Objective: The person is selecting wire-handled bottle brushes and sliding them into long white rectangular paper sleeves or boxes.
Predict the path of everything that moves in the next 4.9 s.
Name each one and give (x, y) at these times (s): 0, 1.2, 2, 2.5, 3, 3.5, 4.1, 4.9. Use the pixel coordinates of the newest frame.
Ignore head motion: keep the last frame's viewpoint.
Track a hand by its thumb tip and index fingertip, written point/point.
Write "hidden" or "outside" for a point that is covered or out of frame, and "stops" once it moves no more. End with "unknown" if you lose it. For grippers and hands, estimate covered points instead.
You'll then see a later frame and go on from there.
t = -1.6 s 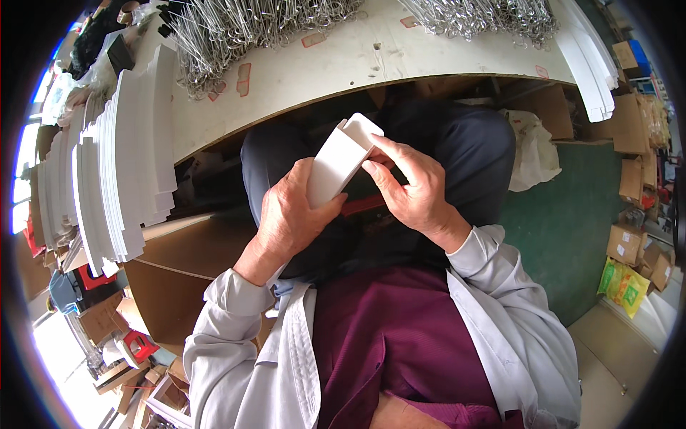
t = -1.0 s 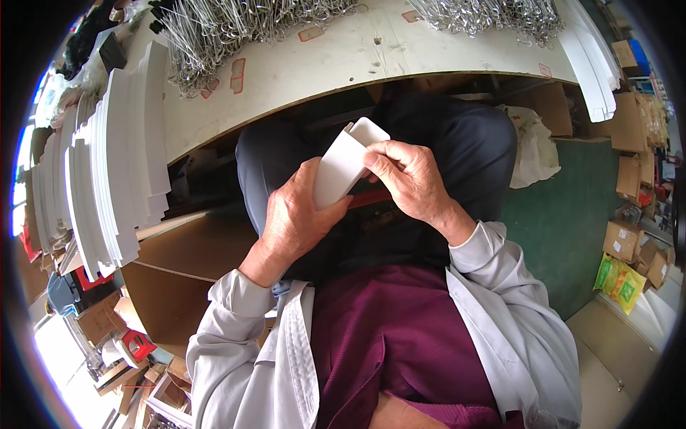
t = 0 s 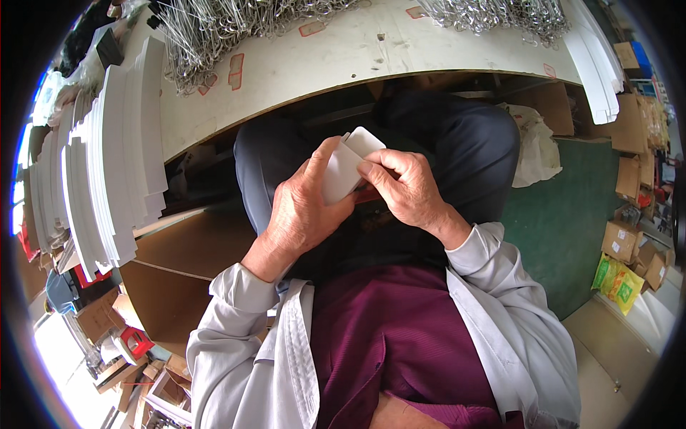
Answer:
long white paper box: (344, 171) (343, 174) (341, 182) (342, 190) (339, 200) (341, 203) (347, 204) (351, 206)
left hand: (351, 196)/(338, 137) (351, 188)/(346, 148) (352, 193)/(343, 157) (359, 204)/(344, 165) (357, 209)/(340, 171) (361, 210)/(330, 166) (364, 210)/(336, 172) (362, 211)/(345, 180)
right hand: (360, 166)/(358, 169) (353, 170)/(354, 175) (351, 176)/(355, 174) (355, 185)/(357, 156) (353, 185)/(349, 168) (351, 186)/(354, 189) (347, 187)/(350, 182) (348, 186)/(358, 184)

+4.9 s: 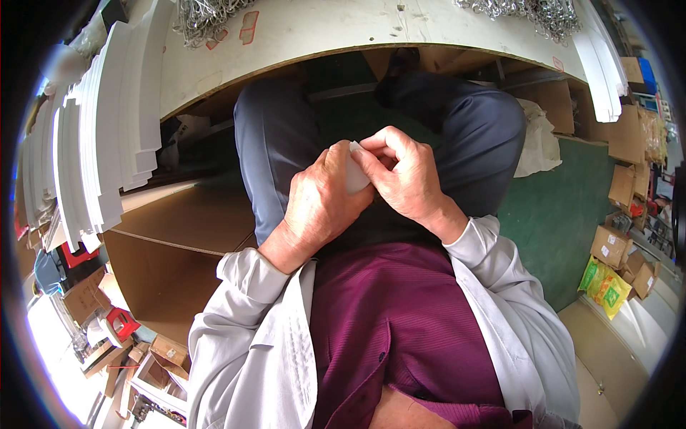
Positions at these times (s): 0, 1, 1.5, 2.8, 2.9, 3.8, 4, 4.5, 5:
long white paper box: (356, 174) (357, 174) (354, 173) (342, 164) (340, 165) (339, 165) (337, 167) (346, 167) (346, 158)
left hand: (366, 181)/(351, 146) (366, 185)/(353, 149) (358, 186)/(349, 144) (352, 177)/(334, 134) (351, 178)/(333, 135) (350, 177)/(336, 137) (348, 182)/(333, 141) (350, 182)/(340, 142) (354, 178)/(337, 140)
right hand: (355, 152)/(365, 150) (361, 151)/(367, 152) (359, 150)/(364, 153) (348, 173)/(344, 138) (345, 175)/(344, 135) (342, 176)/(344, 134) (340, 181)/(341, 139) (343, 179)/(347, 133) (349, 161)/(346, 125)

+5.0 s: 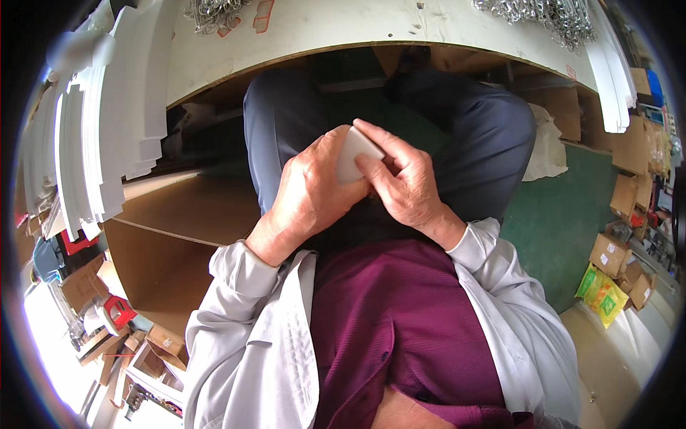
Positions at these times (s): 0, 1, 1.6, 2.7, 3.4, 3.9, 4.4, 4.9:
long white paper box: (355, 154) (241, 115) (239, 78) (291, 35) (280, 37) stops
left hand: (363, 175)/(347, 135) (214, 89)/(247, 83) (209, 82)/(247, 63) (240, 39)/(228, 29) (190, 37)/(184, 31) (196, 26)/(196, 25) (221, 32)/(216, 37) (217, 58)/(204, 65)
right hand: (359, 157)/(357, 121) (405, 93)/(387, 81) (322, 160)/(312, 158) (366, 38)/(382, 1) (371, 28)/outside (371, 28)/outside (375, 25)/outside (269, 20)/outside

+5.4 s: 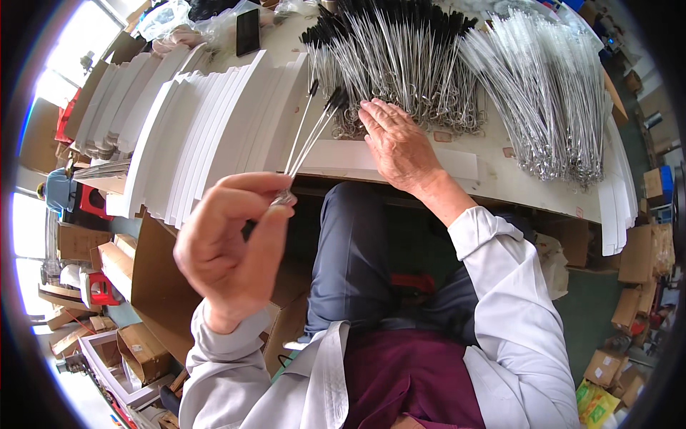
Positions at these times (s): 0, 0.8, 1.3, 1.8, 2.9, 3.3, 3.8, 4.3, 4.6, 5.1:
bunch of black-bristled wire brushes: (305, 142) (300, 111) (477, 196) (495, 196) (552, 186) (552, 183) (561, 157) (547, 136) (557, 126) (454, 181)
bunch of white-bristled wire brushes: hidden hidden hidden hidden (520, 112) (526, 113) (563, 107) (511, 19) (458, 99) (453, 200)
left hand: (276, 211)/(269, 211) (94, 255)/(117, 240) (392, 271)/(382, 270) (403, 261)/(405, 259) (534, 171)/(535, 158) (538, 163)/(535, 158) (566, 125)/(563, 120) outside unknown
right hand: (370, 136)/(364, 110) (386, 195)/(379, 178) (488, 189)/(442, 166) (500, 189)/(477, 173) (549, 185)/(533, 184) (548, 184)/(533, 183) (563, 149)/(547, 150) (548, 120)/(536, 122) (550, 122)/(533, 123) (458, 197)/(431, 217)

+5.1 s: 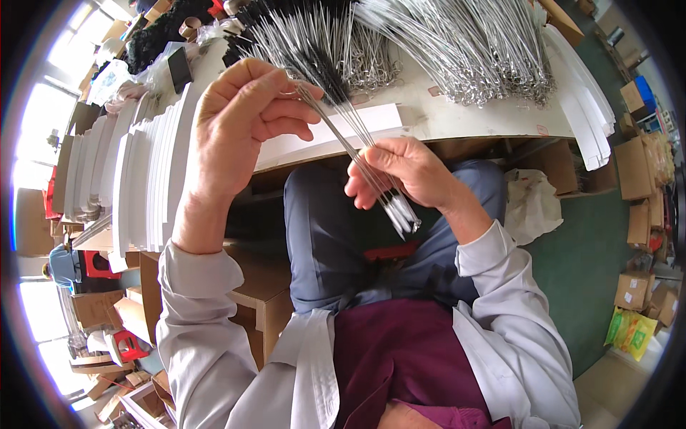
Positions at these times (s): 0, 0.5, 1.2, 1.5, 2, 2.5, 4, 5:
long white paper box: (327, 133) (327, 133) (327, 133) (327, 133) (323, 146) (252, 126) (320, 199) (308, 215)
bunch of black-bristled wire brushes: (361, 134) (369, 177) (367, 184) (389, 174) (408, 165) (414, 161) (413, 169) (391, 182)
bunch of white-bristled wire brushes: (352, 150) (356, 177) (359, 184) (385, 175) (406, 166) (410, 163) (418, 168) (394, 182)
left hand: (268, 71)/(285, 86) (286, 109)/(293, 115) (312, 158)/(316, 145) (311, 164)/(305, 142) (313, 166)/(301, 134) (267, 146)/(268, 143) (273, 208)/(282, 178) (326, 224)/(330, 190)
right hand: (369, 147)/(352, 176) (377, 189)/(366, 209) (379, 196)/(369, 211) (395, 188)/(385, 200) (416, 177)/(403, 191) (421, 174)/(405, 189) (422, 171)/(414, 203) (395, 193)/(385, 213)

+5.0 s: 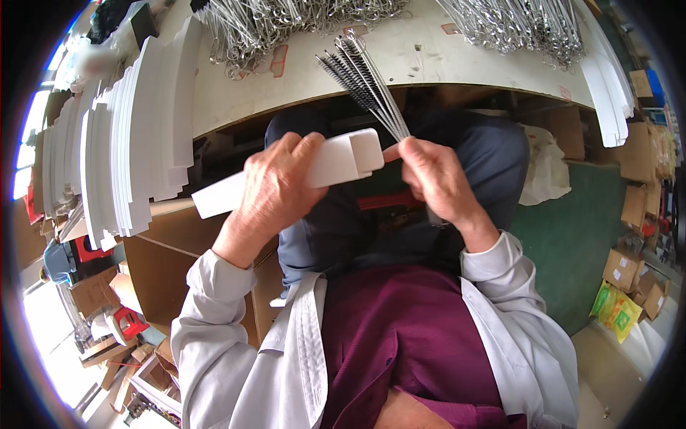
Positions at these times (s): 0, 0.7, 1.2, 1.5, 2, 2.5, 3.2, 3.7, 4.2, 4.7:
long white paper box: (295, 172) (270, 172) (276, 174) (279, 179) (305, 187) (327, 196) (311, 190) stops
bunch of black-bristled wire brushes: (397, 131) (419, 162) (420, 170) (415, 172) (381, 174) (352, 189) (330, 186) stops
bunch of white-bristled wire brushes: (401, 131) (417, 167) (418, 174) (413, 177) (384, 175) (355, 190) (333, 188) stops
left hand: (317, 180)/(321, 139) (295, 173)/(290, 134) (303, 176)/(300, 138) (313, 183)/(314, 147) (335, 193)/(337, 159) (354, 197)/(355, 164) (334, 192)/(325, 156) (338, 192)/(327, 157) (338, 193)/(331, 158) (342, 197)/(332, 160)
right hand: (402, 146)/(387, 167) (446, 182)/(443, 185) (447, 185)/(450, 187) (446, 181)/(454, 186) (401, 176)/(413, 160) (379, 136)/(395, 137) (403, 146)/(405, 138) (394, 159)/(391, 147) (396, 155)/(387, 151) (398, 150)/(391, 146)

